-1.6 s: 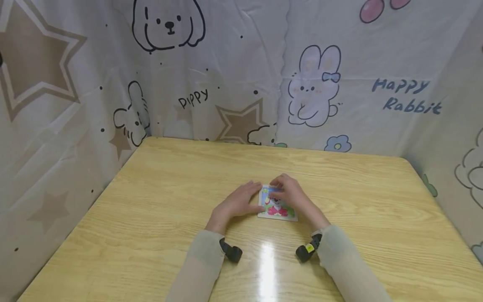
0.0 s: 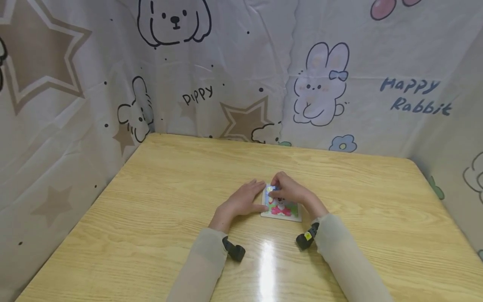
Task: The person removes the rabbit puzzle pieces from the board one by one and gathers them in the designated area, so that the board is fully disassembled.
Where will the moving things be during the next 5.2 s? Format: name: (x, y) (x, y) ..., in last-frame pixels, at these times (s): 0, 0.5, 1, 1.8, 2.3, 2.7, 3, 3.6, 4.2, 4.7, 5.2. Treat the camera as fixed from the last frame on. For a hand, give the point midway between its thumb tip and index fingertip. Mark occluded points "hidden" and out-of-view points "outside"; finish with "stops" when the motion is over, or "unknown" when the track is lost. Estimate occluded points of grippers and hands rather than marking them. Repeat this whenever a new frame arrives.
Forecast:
blue puzzle piece with yellow sun: (272, 189) (270, 189) (272, 189) (290, 191) (301, 194) (310, 195) (312, 195) (311, 196) (310, 197) hidden hidden
right hand: (269, 188) (269, 187) (273, 185) (291, 187) (303, 189) (311, 190) (312, 191) (311, 191) (305, 187) (281, 188) (274, 190)

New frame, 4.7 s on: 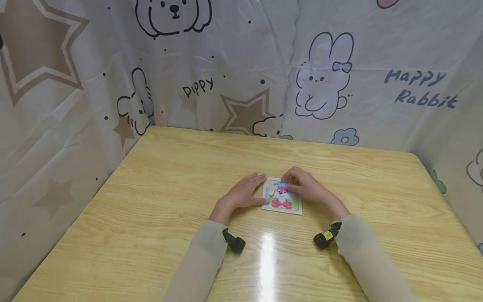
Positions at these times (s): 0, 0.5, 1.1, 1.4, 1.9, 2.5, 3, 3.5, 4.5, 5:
blue puzzle piece with pink edge: (280, 185) (280, 185) (279, 185) (279, 184) (280, 184) (281, 184) (282, 184) (287, 183) (309, 186) (320, 188)
right hand: (282, 182) (275, 184) (276, 184) (276, 182) (278, 182) (281, 181) (282, 180) (288, 180) (310, 182) (319, 185)

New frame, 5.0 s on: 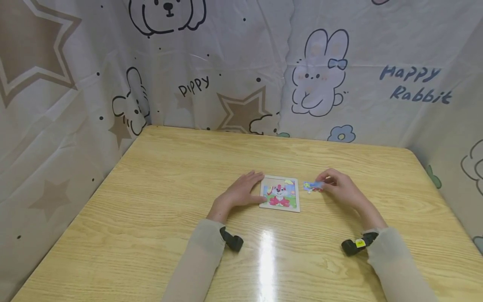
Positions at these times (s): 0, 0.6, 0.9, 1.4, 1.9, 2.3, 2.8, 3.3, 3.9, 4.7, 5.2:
right hand: (316, 182) (324, 184) (324, 184) (322, 184) (315, 182) (298, 183) (287, 185) (286, 185) (286, 184) (287, 181) (289, 178)

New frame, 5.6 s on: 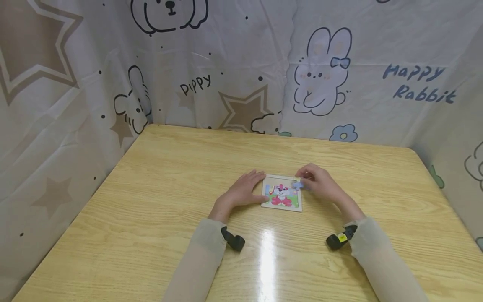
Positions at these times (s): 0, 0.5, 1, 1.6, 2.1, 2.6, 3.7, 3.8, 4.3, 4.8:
blue puzzle piece with pale yellow cloud: (298, 184) (312, 185) (325, 188) (338, 190) (346, 192) (345, 192) hidden hidden (344, 191) (344, 191)
right hand: (297, 177) (311, 179) (324, 181) (337, 183) (344, 185) (341, 185) (310, 182) (304, 182) (280, 182) (271, 186)

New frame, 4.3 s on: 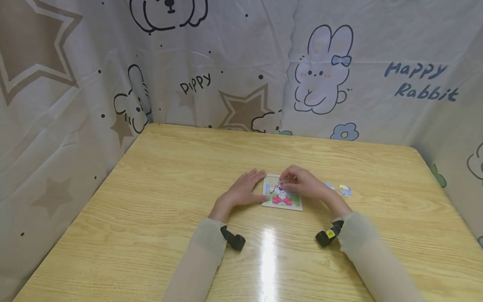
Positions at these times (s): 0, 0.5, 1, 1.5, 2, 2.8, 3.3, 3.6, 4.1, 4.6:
puzzle piece with rabbit ear: (271, 189) (271, 189) (271, 188) (270, 188) (269, 189) (284, 190) (295, 191) (302, 194) (310, 196) (312, 197)
right hand: (281, 182) (271, 186) (271, 186) (271, 185) (270, 184) (286, 185) (296, 188) (302, 189) (310, 192) (311, 193)

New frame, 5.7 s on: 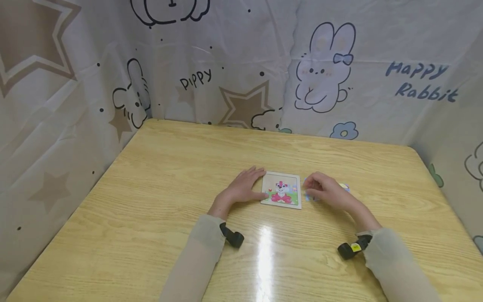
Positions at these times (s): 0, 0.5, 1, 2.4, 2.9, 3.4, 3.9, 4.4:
puzzle piece with rabbit face: (281, 189) (281, 189) (281, 189) (282, 187) (292, 189) (305, 192) (316, 194) (324, 197)
right hand: (303, 188) (284, 185) (279, 185) (281, 180) (294, 183) (305, 185) (317, 188) (325, 190)

